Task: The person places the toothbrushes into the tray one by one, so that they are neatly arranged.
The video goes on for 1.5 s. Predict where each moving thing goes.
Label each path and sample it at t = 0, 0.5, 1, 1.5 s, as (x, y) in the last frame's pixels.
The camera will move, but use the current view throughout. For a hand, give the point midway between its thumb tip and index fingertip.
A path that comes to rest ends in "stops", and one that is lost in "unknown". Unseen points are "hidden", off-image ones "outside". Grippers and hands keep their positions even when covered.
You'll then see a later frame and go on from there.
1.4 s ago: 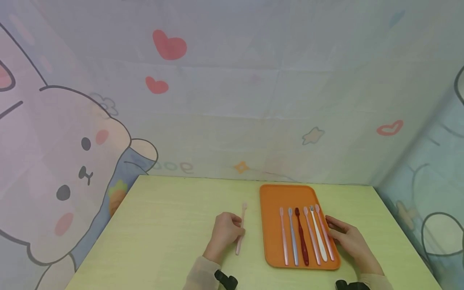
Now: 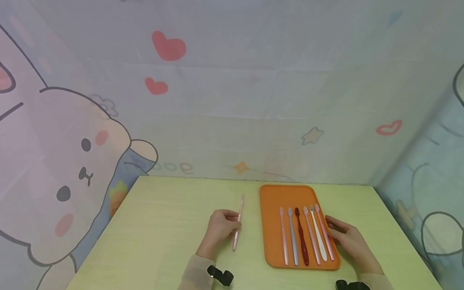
pale pink toothbrush: (239, 223) (244, 223) (266, 228) (272, 230)
left hand: (238, 216) (243, 215) (262, 221) (269, 222)

